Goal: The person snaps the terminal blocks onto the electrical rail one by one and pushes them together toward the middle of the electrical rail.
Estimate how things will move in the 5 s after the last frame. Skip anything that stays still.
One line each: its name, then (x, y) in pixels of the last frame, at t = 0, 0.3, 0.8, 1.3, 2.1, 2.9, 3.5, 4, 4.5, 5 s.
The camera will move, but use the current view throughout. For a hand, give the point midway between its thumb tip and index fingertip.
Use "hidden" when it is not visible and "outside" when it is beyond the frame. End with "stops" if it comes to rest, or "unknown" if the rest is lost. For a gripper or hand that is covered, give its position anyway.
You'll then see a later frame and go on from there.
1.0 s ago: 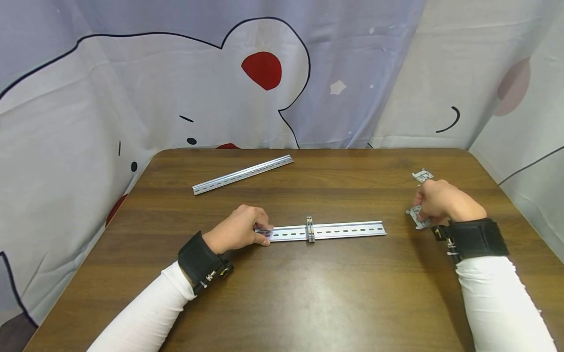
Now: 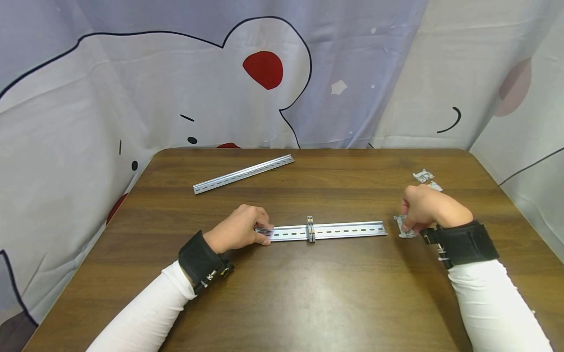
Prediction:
gray terminal block: (405, 226) (401, 228) (392, 227) (388, 227) (385, 226) (385, 225) (383, 225) (379, 225) (373, 225) (367, 225)
right hand: (398, 223) (395, 224) (387, 224) (382, 221) (378, 219) (383, 220) (382, 224) (377, 224) (372, 225) (366, 226)

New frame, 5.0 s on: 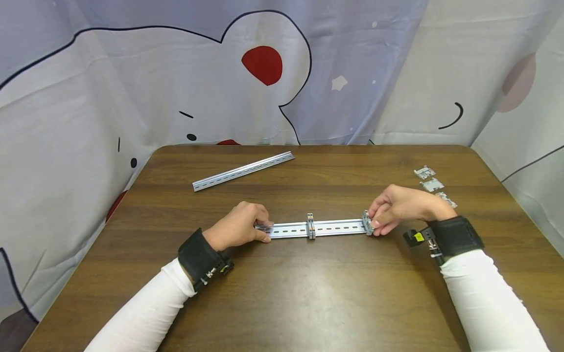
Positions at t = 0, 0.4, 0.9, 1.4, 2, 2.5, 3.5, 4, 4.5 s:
gray terminal block: (368, 223) (364, 223) (360, 223) (357, 224) (354, 224) (349, 224) (337, 225) (327, 226) (316, 226)
right hand: (366, 223) (364, 223) (359, 224) (356, 224) (353, 224) (349, 223) (336, 222) (326, 223) (316, 224)

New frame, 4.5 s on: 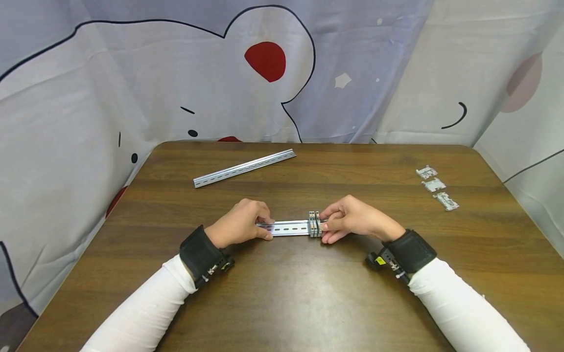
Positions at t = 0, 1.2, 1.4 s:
right hand: (317, 222) (373, 228) (377, 225)

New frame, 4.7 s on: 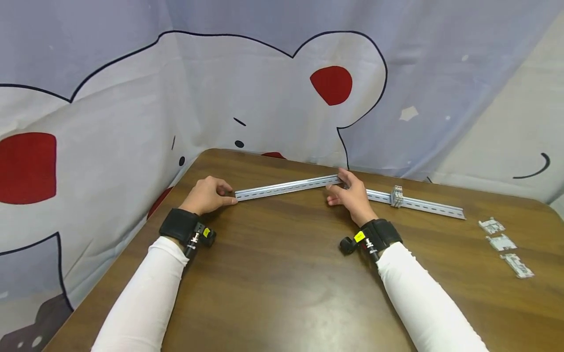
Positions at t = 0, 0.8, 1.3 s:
slotted metal rail: (286, 187) (279, 193) (287, 208)
right hand: (329, 178) (330, 180) (332, 192)

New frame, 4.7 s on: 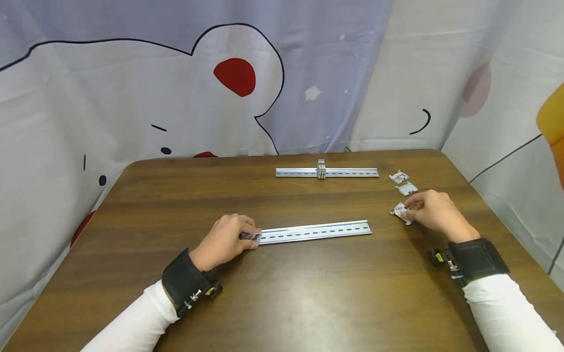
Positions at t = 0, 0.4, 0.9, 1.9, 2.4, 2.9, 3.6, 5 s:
gray terminal block: (403, 213) (394, 223) (381, 231) (365, 224) (365, 223) (355, 224) (314, 227) (301, 229)
right hand: (397, 210) (391, 220) (372, 226) (360, 216) (360, 216) (350, 219) (310, 222) (319, 217)

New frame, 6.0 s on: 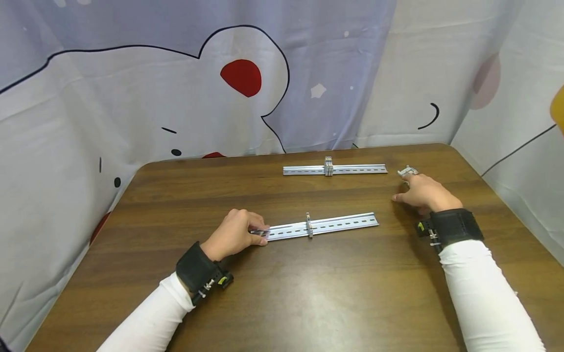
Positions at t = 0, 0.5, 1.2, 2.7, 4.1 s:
gray terminal block: hidden hidden (414, 193) (377, 219) (373, 219)
right hand: (391, 187) (401, 198) (407, 192) (372, 214) (363, 213)

